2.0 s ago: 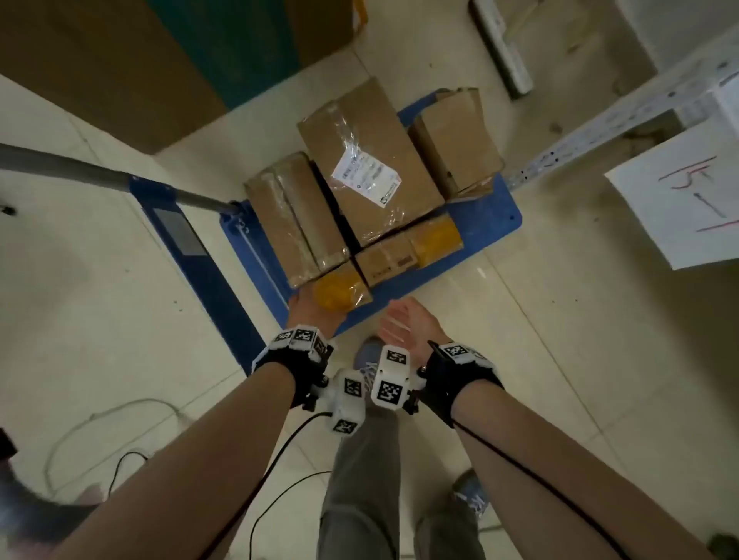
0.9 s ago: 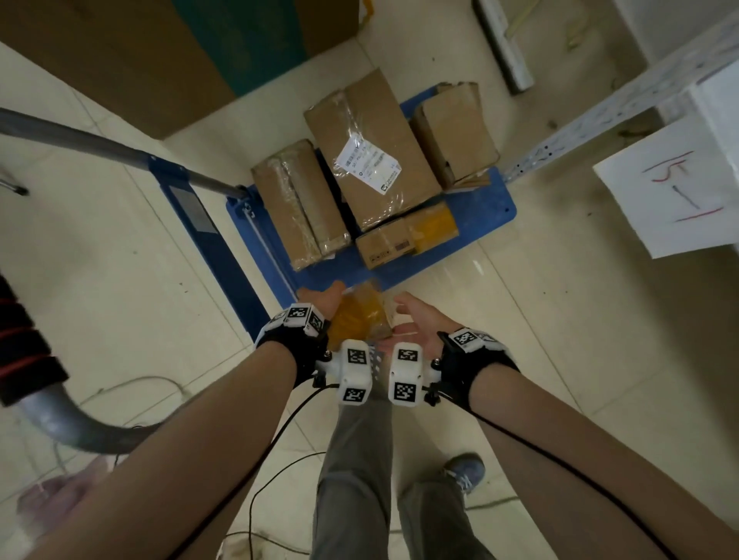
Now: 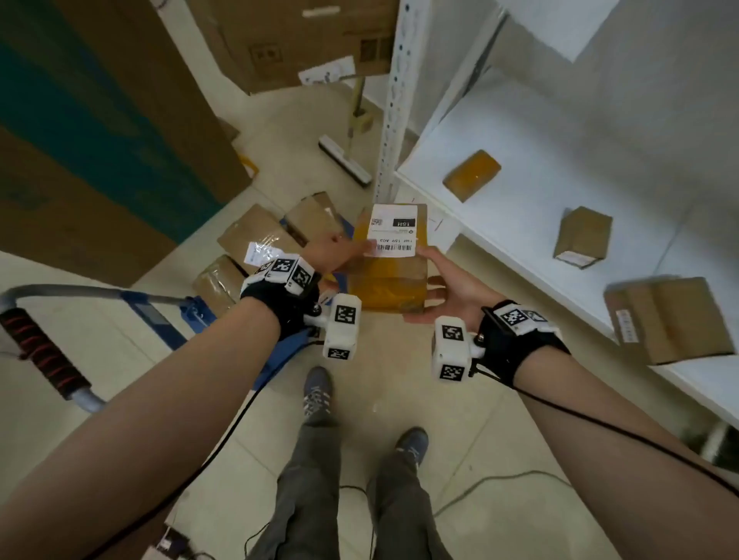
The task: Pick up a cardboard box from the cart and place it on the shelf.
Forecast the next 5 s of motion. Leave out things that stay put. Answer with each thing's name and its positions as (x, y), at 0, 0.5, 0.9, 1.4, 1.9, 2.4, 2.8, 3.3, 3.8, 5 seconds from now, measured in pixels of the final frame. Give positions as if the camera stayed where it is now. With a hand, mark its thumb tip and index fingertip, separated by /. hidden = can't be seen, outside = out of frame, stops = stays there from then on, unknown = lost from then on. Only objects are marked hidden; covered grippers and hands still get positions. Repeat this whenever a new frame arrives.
yellow-taped cardboard box: (389, 259) (530, 248) (597, 302) (646, 310) (689, 320) (606, 272) (552, 216) (544, 193) (535, 203) (535, 203)
left hand: (377, 242)/(359, 252) (563, 213)/(526, 220) (600, 337)/(606, 240) (625, 346)/(711, 259) (678, 358)/outside (567, 304)/(585, 227) (527, 232)/(526, 203) (502, 225)/(504, 201) (415, 255)/(416, 253) unknown
right hand: (409, 248)/(407, 261) (585, 299)/(567, 284) outside/(695, 294) outside/(733, 312) outside (706, 284)/(655, 295) (584, 224)/(568, 235) (545, 211)/(534, 221) (460, 252)/(451, 255) (305, 249)/(306, 246)

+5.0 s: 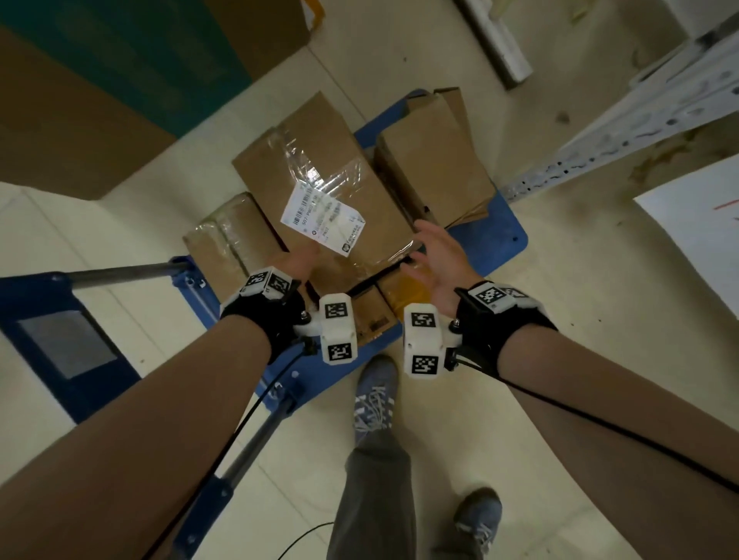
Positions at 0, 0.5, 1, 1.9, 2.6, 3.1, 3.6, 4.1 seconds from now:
large cardboard box with shipping label: hidden (324, 195) (295, 171) (662, 361) outside outside outside hidden
right hand: (415, 233)/(411, 222) (419, 245)/(405, 227) (400, 229)/(409, 202) outside/(711, 416) outside outside unknown

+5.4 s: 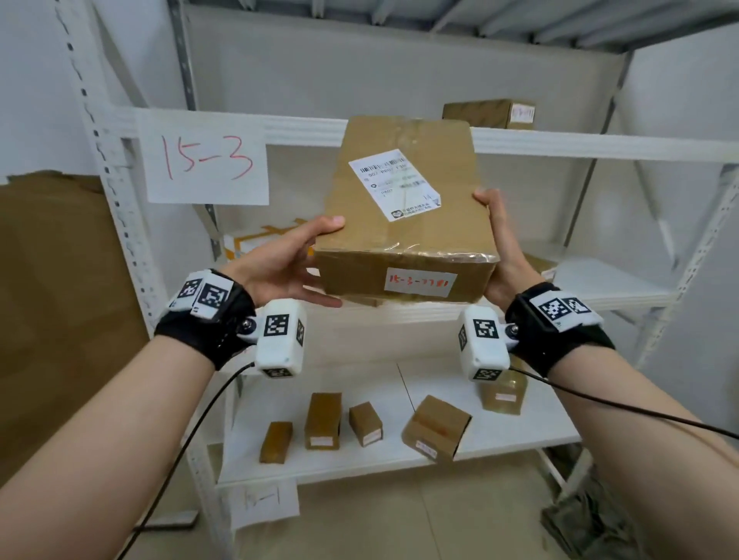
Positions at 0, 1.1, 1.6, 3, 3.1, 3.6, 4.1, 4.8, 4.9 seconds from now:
large cardboard box with shipping label: (406, 208) (417, 98) (419, 92) (412, 103) (413, 104) hidden hidden hidden hidden
left hand: (341, 225)/(349, 242) (378, 60)/(377, 89) (388, 89)/(369, 85) (391, 97)/(377, 87) (387, 95)/(379, 92) (359, 198)/(353, 208) (283, 369)/(275, 387) outside outside
right hand: (475, 192)/(444, 208) (467, 114)/(473, 98) (462, 104)/(472, 93) (445, 97)/(449, 92) (451, 92)/(448, 94) (374, 199)/(370, 208) (297, 344)/(298, 358) outside outside

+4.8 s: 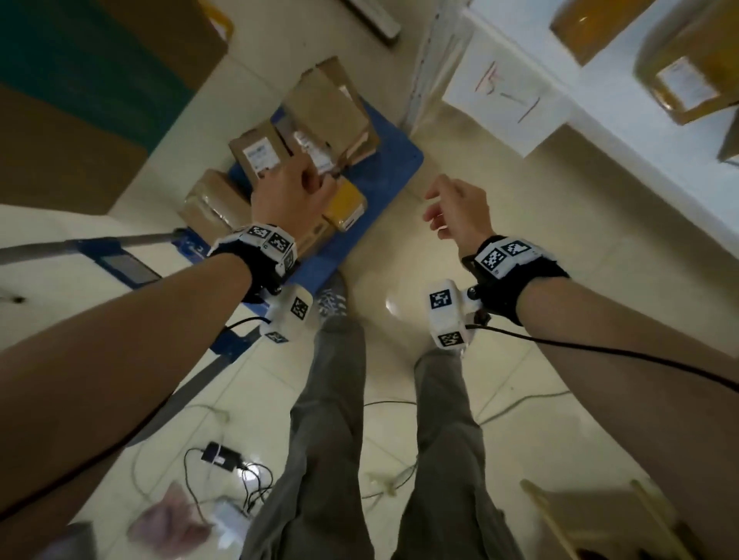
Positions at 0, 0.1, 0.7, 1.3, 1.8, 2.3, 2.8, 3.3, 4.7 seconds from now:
oblong brown box with Mi logo: (314, 236) (314, 236) (312, 224) (309, 250) (379, 246) (400, 258) (416, 251) (457, 253) outside
left hand: (327, 178)/(311, 192) (318, 189)/(305, 200) (319, 245)/(293, 213) (301, 232)/(280, 228) (347, 227)/(349, 234) (370, 229)/(368, 246) (402, 228)/(417, 232) (437, 225)/(451, 246) outside
right hand: (434, 187)/(427, 201) (414, 199)/(408, 209) (360, 244)/(355, 249) (368, 246)/(364, 251) (412, 226)/(406, 232) (427, 229)/(425, 245) (444, 233)/(429, 247) (498, 240)/(479, 258) outside

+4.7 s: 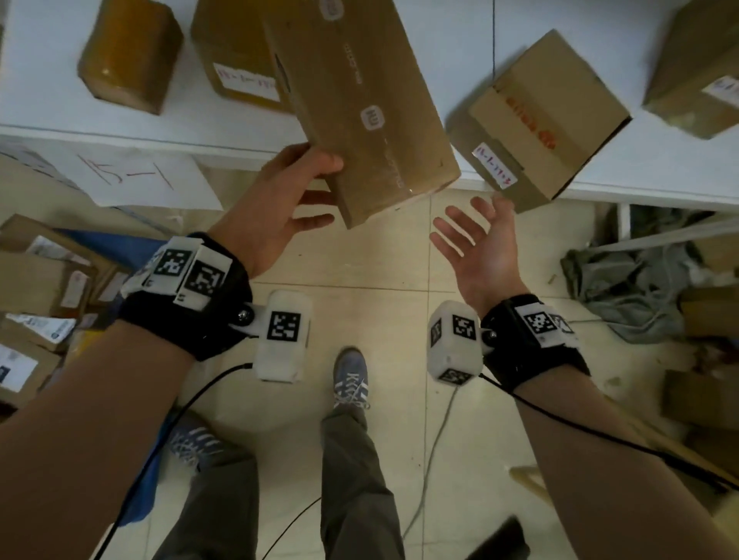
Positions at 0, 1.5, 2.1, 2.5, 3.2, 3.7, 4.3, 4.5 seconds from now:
oblong brown box with Mi logo: (360, 104) (476, 98) (463, 148) stops
yellow-taped cardboard box: (105, 351) (105, 351) (105, 351) (105, 351) (105, 351) (103, 354) (114, 371) (134, 380)
left hand: (340, 159)/(338, 155) (444, 111)/(441, 118) (297, 284)/(307, 288) (178, 370)/(182, 372) (53, 422)/(55, 421) (86, 383)/(66, 381) (92, 403)/(52, 386) (73, 391)/(59, 375)
right hand: (491, 194)/(465, 200) (508, 155)/(499, 156) (364, 279)/(358, 280) (255, 333)/(251, 334) (64, 355)/(65, 358) (74, 348)/(76, 354) (89, 351)/(100, 338) (110, 346)/(123, 332)

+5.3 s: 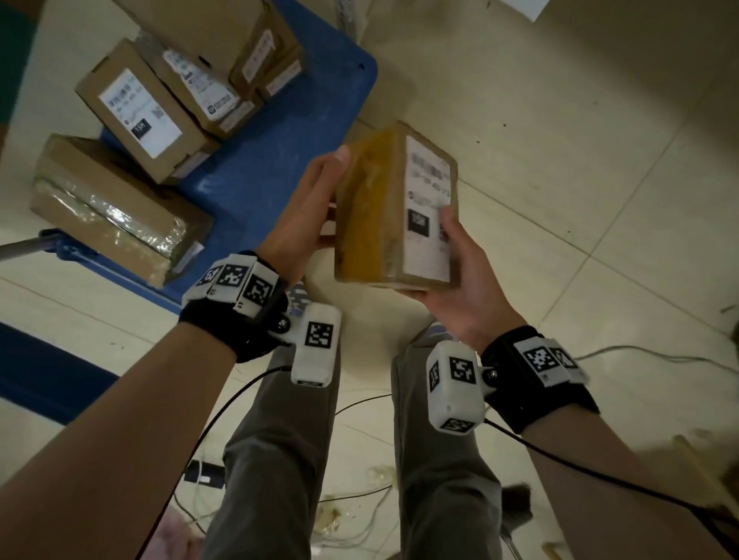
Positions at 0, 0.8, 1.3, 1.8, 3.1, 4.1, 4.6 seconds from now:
yellow-taped cardboard box: (396, 208) (449, 241) (425, 217) (447, 198) outside outside outside
left hand: (349, 151)/(355, 173) (433, 180)/(432, 203) unknown
right hand: (438, 218)/(407, 216) (494, 242)/(431, 251) (477, 229)/(453, 230) (508, 224)/(478, 232) outside outside outside

